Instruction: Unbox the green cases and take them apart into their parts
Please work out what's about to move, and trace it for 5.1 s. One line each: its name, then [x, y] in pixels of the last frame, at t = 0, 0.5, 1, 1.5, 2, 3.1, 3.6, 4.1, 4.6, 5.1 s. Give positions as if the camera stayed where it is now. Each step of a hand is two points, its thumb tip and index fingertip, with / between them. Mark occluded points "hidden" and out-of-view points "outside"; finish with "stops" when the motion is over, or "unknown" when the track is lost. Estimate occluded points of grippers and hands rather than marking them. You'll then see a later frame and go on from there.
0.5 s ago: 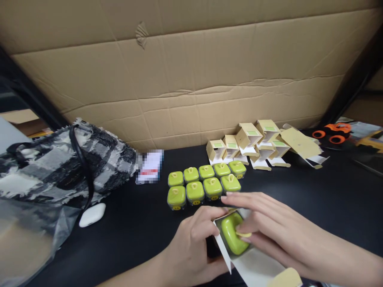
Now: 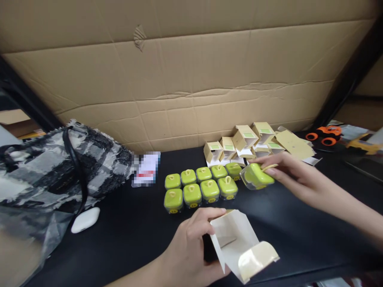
small yellow cardboard box: [232, 238] [229, 233] [200, 204] [211, 218] [193, 153] stops
green case lid: [259, 175] [244, 182] stops
clear case base: [250, 180] [245, 191] stops
green case lid: [173, 198] [173, 198] [173, 198] [173, 198] [173, 198] [173, 198] [171, 202] [172, 201] [194, 207] [223, 230]
yellow loop handle: [172, 194] [172, 194] [172, 194] [172, 194] [172, 194] [172, 194] [171, 197] [180, 196] [192, 195] [226, 211]
left hand: [237, 270]/[222, 235] [230, 259]/[215, 219] [203, 195]/[198, 186] [208, 191]/[192, 186] [195, 136]/[181, 136] [188, 142]/[186, 139] [175, 217]/[171, 192] [180, 215]/[169, 196] [177, 217]/[168, 198] [198, 235]/[205, 208]
right hand: [267, 174]/[262, 173] [251, 179]/[246, 171] [241, 235]/[218, 226] [248, 270]/[236, 265] [235, 220]/[221, 212] [247, 199]/[238, 199] [179, 196]/[181, 197] [172, 197]/[174, 201] [192, 194]/[192, 198] [226, 212]/[224, 216]

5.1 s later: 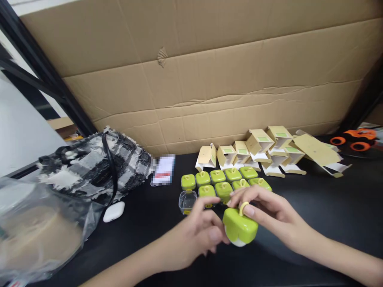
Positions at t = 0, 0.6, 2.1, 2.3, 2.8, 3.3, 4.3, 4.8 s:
green case lid: [260, 184] [260, 184] [260, 184] [260, 184] [260, 185] [251, 177] stops
clear case base: [262, 196] [262, 196] [262, 196] [262, 196] [260, 195] [251, 185] stops
green case lid: [241, 226] [231, 225] [264, 178] [293, 168] hidden hidden hidden hidden
clear case base: [187, 202] [187, 202] [187, 202] [192, 202] [192, 196] [190, 186] [185, 185] [185, 185]
white rounded insert: [239, 242] hidden [222, 237] [190, 205] [190, 198] [188, 185] [189, 137] [183, 154]
green case lid: [188, 181] [188, 181] [188, 181] [188, 181] [189, 179] [188, 170] [188, 167] [188, 167]
clear case base: [188, 189] [188, 189] [188, 189] [189, 188] [191, 187] [190, 178] [189, 173] [189, 173]
yellow loop handle: [188, 179] [188, 179] [188, 179] [188, 179] [189, 177] [188, 168] [188, 164] [188, 164]
green case with clear base: [206, 194] [206, 194] [206, 194] [206, 194] [206, 194] [203, 183] [203, 180] [203, 180]
green case with clear base: [224, 191] [224, 191] [224, 191] [224, 191] [224, 192] [219, 182] [219, 179] [219, 179]
green case with clear base: [241, 186] [241, 186] [241, 186] [241, 186] [242, 191] [234, 181] [235, 178] [235, 178]
green case with clear base: [203, 179] [203, 179] [203, 179] [203, 179] [203, 177] [200, 169] [202, 166] [202, 166]
green case with clear base: [218, 176] [218, 176] [218, 176] [218, 176] [218, 175] [214, 168] stops
green case with clear base: [233, 175] [233, 175] [233, 175] [233, 175] [233, 173] [229, 167] [229, 164] [229, 164]
green case with clear base: [248, 173] [248, 173] [248, 173] [248, 173] [249, 172] [243, 167] stops
left hand: [218, 226]/[221, 206] [247, 241]/[236, 220] [245, 279]/[240, 232] [198, 212]/[191, 210] [197, 200]/[187, 201] [196, 188]/[187, 187] [198, 142]/[199, 142] unknown
right hand: [244, 210]/[242, 213] [238, 248]/[222, 224] [268, 191]/[255, 177] [271, 175]/[264, 159] [252, 195]/[249, 166] [244, 187]/[244, 162] [229, 140]/[228, 137] [227, 148]/[226, 145]

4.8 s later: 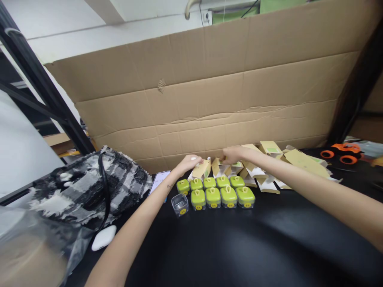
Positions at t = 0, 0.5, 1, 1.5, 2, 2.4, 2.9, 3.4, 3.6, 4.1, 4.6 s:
green case lid: hidden [247, 176] [254, 236] [249, 243] [237, 226] [232, 235] [232, 236] [232, 243] [236, 247] [273, 197] [274, 199]
white rounded insert: [175, 179] [166, 203] [157, 236] [151, 235] stops
yellow loop handle: hidden hidden hidden hidden hidden [241, 227] [243, 235] [242, 243] [246, 246] [231, 235] [237, 243]
right hand: [222, 164]/[221, 160] [242, 179]/[234, 171] [247, 231]/[243, 230] [247, 234]/[241, 233] [244, 227]/[236, 215] [242, 229]/[236, 221] [241, 236]/[248, 244] [239, 246]/[245, 253] [243, 273]/[224, 230] [276, 206]/[268, 188] [253, 240]/[245, 224]

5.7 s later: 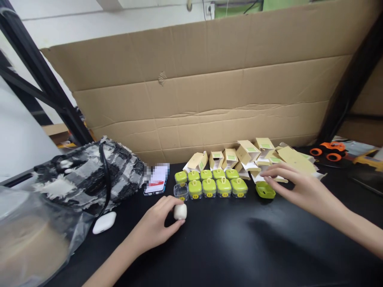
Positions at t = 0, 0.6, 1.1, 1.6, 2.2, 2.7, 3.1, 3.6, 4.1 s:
white rounded insert: [180, 211] [183, 208] [188, 207] stops
green case lid: [181, 177] [180, 178] [180, 179] [180, 180] [181, 177] [181, 177] [175, 160] [209, 171] [219, 223]
clear case base: [181, 183] hidden hidden [180, 185] [180, 184] [181, 184] [178, 177] [178, 178] [181, 177]
pale pink rounded insert: hidden hidden hidden hidden hidden hidden [172, 166] [206, 180] hidden
yellow loop handle: [181, 175] hidden hidden hidden hidden hidden [177, 152] [211, 159] [222, 211]
left hand: [178, 217]/[183, 207] [181, 214]/[186, 205] [183, 220]/[181, 198] [184, 176]/[185, 171] [177, 174]/[178, 169] [180, 177]/[182, 172] [178, 173]/[180, 169] [179, 175]/[181, 170] [231, 235]/[219, 222]
right hand: [267, 180]/[262, 180] [178, 174]/[176, 170] unknown

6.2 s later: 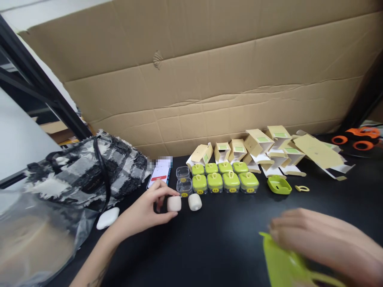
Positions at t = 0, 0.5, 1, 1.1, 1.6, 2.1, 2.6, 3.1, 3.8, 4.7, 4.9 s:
green case lid: hidden hidden [285, 256] [276, 231] [248, 208] [236, 222] [238, 223] [245, 234] [294, 195] [288, 198] [288, 198]
pale pink rounded insert: [174, 204] [179, 207] [181, 201] stops
yellow loop handle: hidden hidden hidden [299, 233] [247, 209] [241, 214] [245, 221] [251, 231] [243, 228] [272, 213] [310, 185]
left hand: [175, 213]/[180, 200] [180, 214]/[182, 203] [181, 211]/[186, 196] [180, 211]/[185, 194] [233, 208]/[238, 210] [241, 219]/[220, 210] [251, 234]/[239, 224] [248, 234]/[241, 229] [243, 227]/[236, 231] [247, 231]/[245, 232] [243, 227]/[245, 236]

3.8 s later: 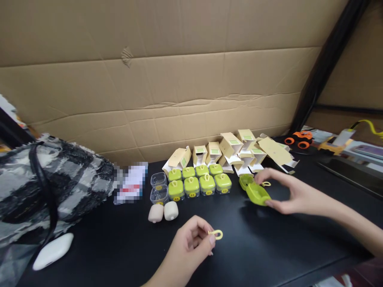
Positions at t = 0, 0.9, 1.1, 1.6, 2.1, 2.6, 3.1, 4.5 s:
green case lid: [223, 181] [223, 181] [223, 181] [223, 181] [223, 208] [215, 221] [220, 243] [227, 279]
clear case base: [224, 190] [224, 190] [224, 190] [224, 190] [223, 221] [210, 235] [206, 225] [206, 225]
white rounded insert: hidden hidden hidden hidden hidden hidden [207, 249] [215, 286]
green case lid: [259, 194] [252, 199] stops
yellow loop handle: [216, 234] [241, 214] [271, 182] [270, 186] [269, 190] [268, 196] stops
left hand: [217, 233]/[211, 237] [220, 236]/[220, 236] [217, 232]/[220, 240] [219, 235]/[221, 246] [218, 243]/[208, 211] [221, 245]/[208, 209] [212, 244]/[219, 238] outside/[235, 254]
right hand: [263, 199]/[257, 187] [245, 216]/[245, 216] [272, 185]/[269, 185] [234, 179]/[229, 175] [225, 201]/[224, 202] [223, 210]/[221, 211] [232, 235]/[226, 229] outside/[212, 282]

